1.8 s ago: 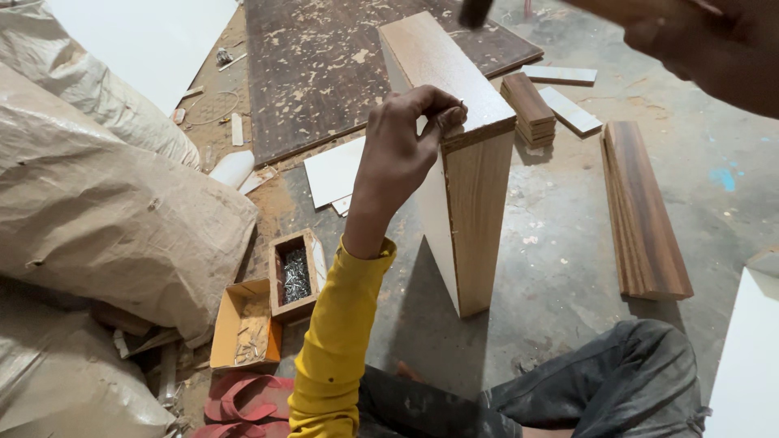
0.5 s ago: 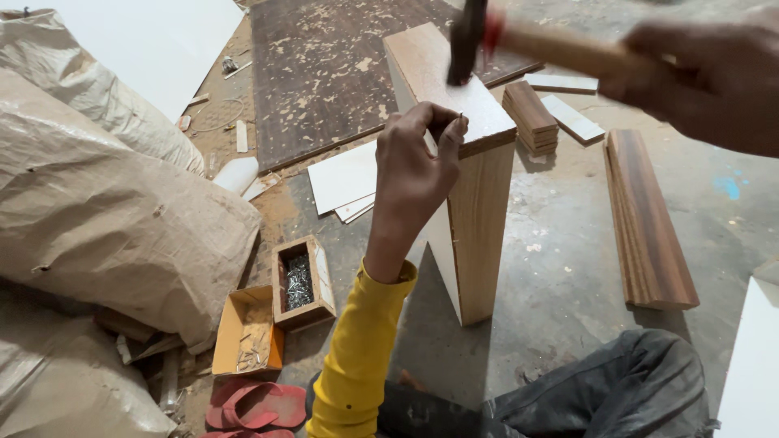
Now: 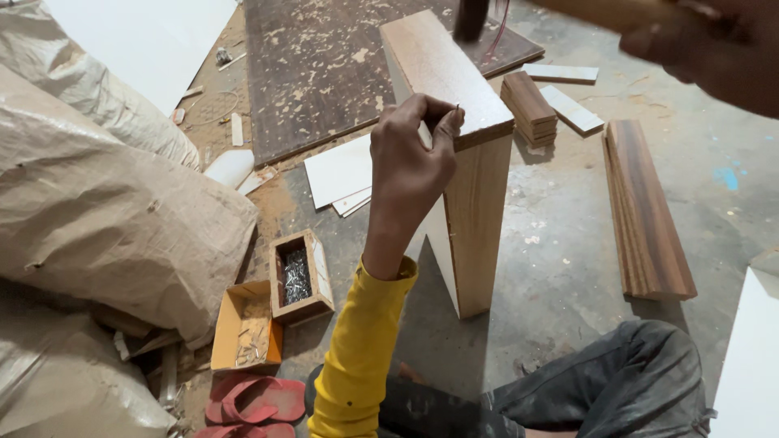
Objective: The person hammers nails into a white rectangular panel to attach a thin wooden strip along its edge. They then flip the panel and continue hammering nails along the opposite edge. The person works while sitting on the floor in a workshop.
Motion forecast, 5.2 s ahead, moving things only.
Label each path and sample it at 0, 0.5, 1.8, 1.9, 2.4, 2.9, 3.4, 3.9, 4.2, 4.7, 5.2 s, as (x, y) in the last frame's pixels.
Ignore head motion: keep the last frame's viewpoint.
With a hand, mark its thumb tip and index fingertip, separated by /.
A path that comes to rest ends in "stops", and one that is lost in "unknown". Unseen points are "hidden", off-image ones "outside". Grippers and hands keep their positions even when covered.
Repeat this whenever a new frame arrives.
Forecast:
hammer with wooden handle: (566, 8) (549, 30) (538, 54) (557, 19) outside (551, 13) (559, 72) (546, 59) outside (547, 77) (533, 76)
single nail: (459, 109) (460, 109) (461, 132) stops
left hand: (458, 112)/(454, 119) (457, 113)/(453, 118) (494, 74)/(487, 59) (495, 68)/(492, 61) (499, 70)/(500, 64) (495, 73)/(499, 68) (501, 76)/(506, 60) (496, 71)/(494, 53) (499, 68)/(503, 65) (497, 78)/(508, 59) (496, 78)/(497, 40)
right hand: (624, 62)/(630, 51) (608, 59)/(621, 36) (599, 86)/(620, 78) (606, 58)/(619, 59) outside/(651, 8) (631, 51)/(625, 44) (618, 101)/(633, 91) (612, 87)/(622, 76) (623, 58)/(629, 50) (598, 104)/(613, 91) (593, 96)/(611, 81)

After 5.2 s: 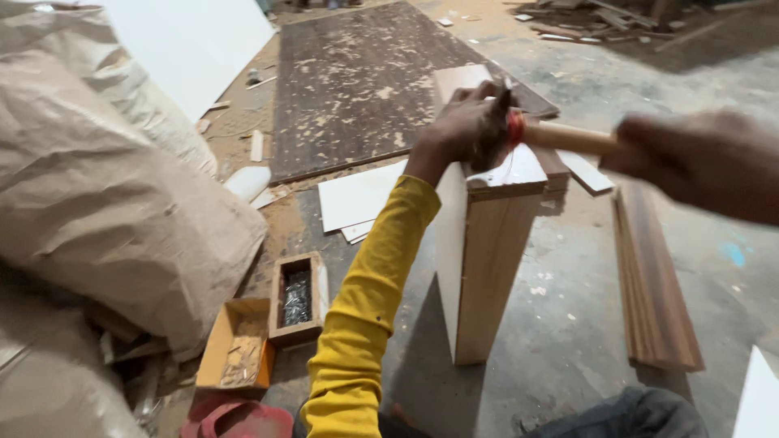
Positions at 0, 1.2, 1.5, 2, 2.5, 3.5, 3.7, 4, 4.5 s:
hammer with wooden handle: (560, 135) (763, 44) (615, 146) (536, 328) (525, 297) (534, 314) (537, 325) (558, 345) (622, 358)
wooden drawer with white bottom panel: (484, 217) (494, 215) (492, 214) (484, 211) (460, 196) (502, 220) (508, 230) (537, 238) (609, 238)
left hand: (520, 131)/(523, 98) (535, 117)/(543, 112) (534, 112)/(536, 106) (484, 154)/(468, 106) (513, 285)/(447, 254) (434, 335)/(415, 344) (434, 331)/(422, 337) (436, 338)/(454, 338) (467, 322)/(488, 317)
right hand: (617, 161)/(634, 149) (669, 94)/(688, 90) (639, 195)/(652, 182) (516, 319)/(528, 297) (498, 305)/(502, 285) (543, 294)/(524, 287) (548, 302)/(526, 295) (573, 321)/(548, 315) (649, 341)/(627, 325)

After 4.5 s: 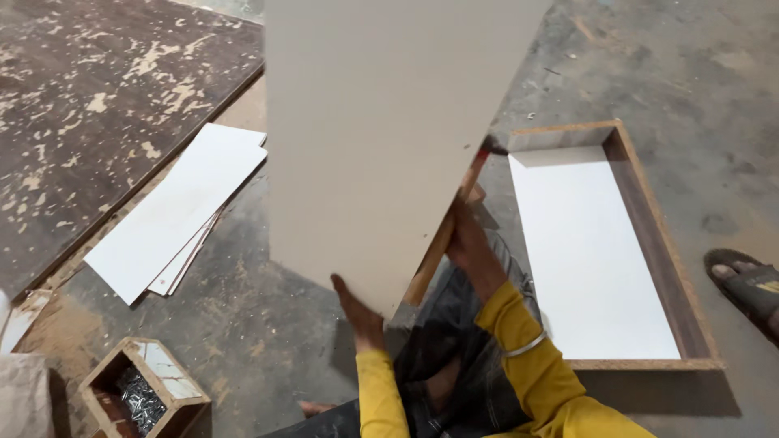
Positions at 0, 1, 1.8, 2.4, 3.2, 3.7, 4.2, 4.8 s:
hammer with wooden handle: (448, 221) (588, 241) (605, 185) (631, 208) (383, 243) (319, 263) stops
wooden drawer with white bottom panel: (389, 134) (611, 149) (566, 135) (562, 137) (475, 126) (441, 124) (566, 180) (654, 339)
left hand: (333, 279)/(351, 258) (460, 199)/(443, 191) (477, 226)/(492, 219) (465, 245)/(479, 235) (407, 236)/(416, 220) (376, 249)/(388, 234) (400, 280)/(418, 269) (536, 163)/(530, 165)
right hand: (457, 195)/(441, 193) (620, 209)/(597, 204) (619, 154)/(610, 151) (629, 186)/(625, 188) (417, 253)/(408, 234) (563, 136)/(530, 122) outside outside

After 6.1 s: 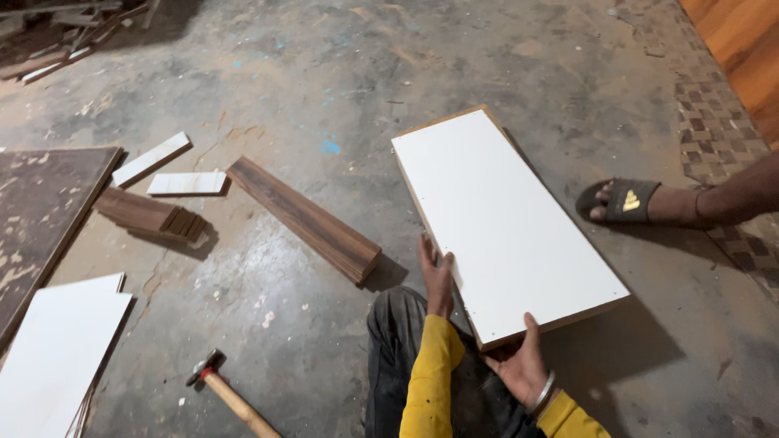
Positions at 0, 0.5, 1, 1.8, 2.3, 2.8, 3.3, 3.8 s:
hammer with wooden handle: (234, 399) (234, 399) (234, 399) (234, 399) (222, 417) (236, 377) outside outside
wooden drawer with white bottom panel: (505, 225) (500, 228) (495, 225) (479, 300) stops
left hand: (453, 252)/(422, 235) (438, 252)/(434, 253) (459, 272)/(430, 260) (311, 355)/(303, 348) outside outside (253, 427)/(245, 427) outside
right hand: (534, 315)/(505, 317) (504, 324)/(484, 329) (500, 321)/(499, 343) (438, 314)/(437, 301) (299, 404)/(279, 385) (342, 327)/(328, 317) (420, 377)/(414, 365) (374, 278)/(365, 255)

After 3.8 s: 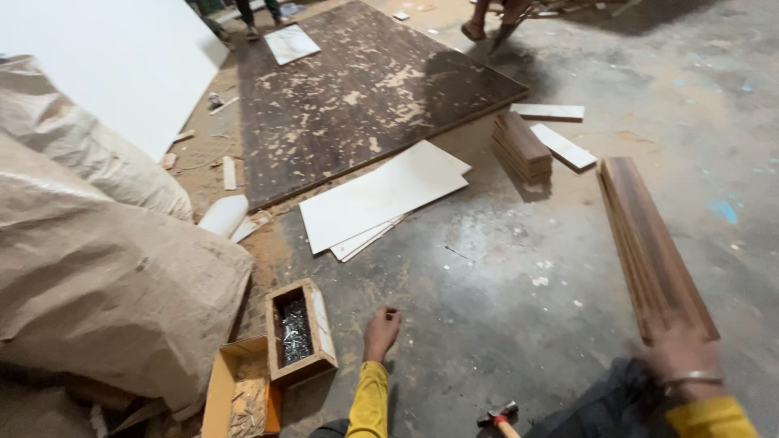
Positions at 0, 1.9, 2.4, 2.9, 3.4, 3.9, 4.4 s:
white rectangular panel: (382, 197) (392, 197) (385, 209) (430, 236) (464, 252) (531, 360) (463, 314)
left hand: (400, 306)/(395, 304) (323, 238)/(297, 250) (344, 270)/(336, 268) (331, 364)/(338, 350) (333, 367)/(348, 343) (333, 332)/(347, 312) (347, 307)/(350, 295)

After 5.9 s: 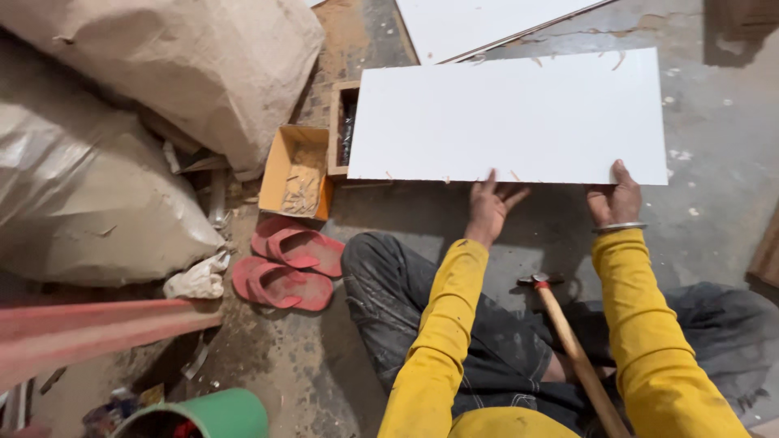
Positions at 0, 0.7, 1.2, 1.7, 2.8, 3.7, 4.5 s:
white rectangular panel: (509, 122) (574, 118) (556, 144) (551, 142) (555, 152) (555, 152) (486, 131)
handful of nails: hidden hidden hidden hidden (375, 160) (321, 133) (310, 185)
left hand: (492, 172)/(497, 165) (375, 142)/(376, 116) (383, 173)/(384, 136) (383, 170)/(385, 143) (379, 172)/(383, 145) (331, 142)/(327, 126) (298, 168)/(295, 162)
right hand: (623, 150)/(616, 143) (703, 175)/(682, 157) (692, 182)/(672, 168) (691, 186)/(667, 177) (683, 190)/(664, 186) (678, 196)/(653, 192) (603, 157)/(583, 144)

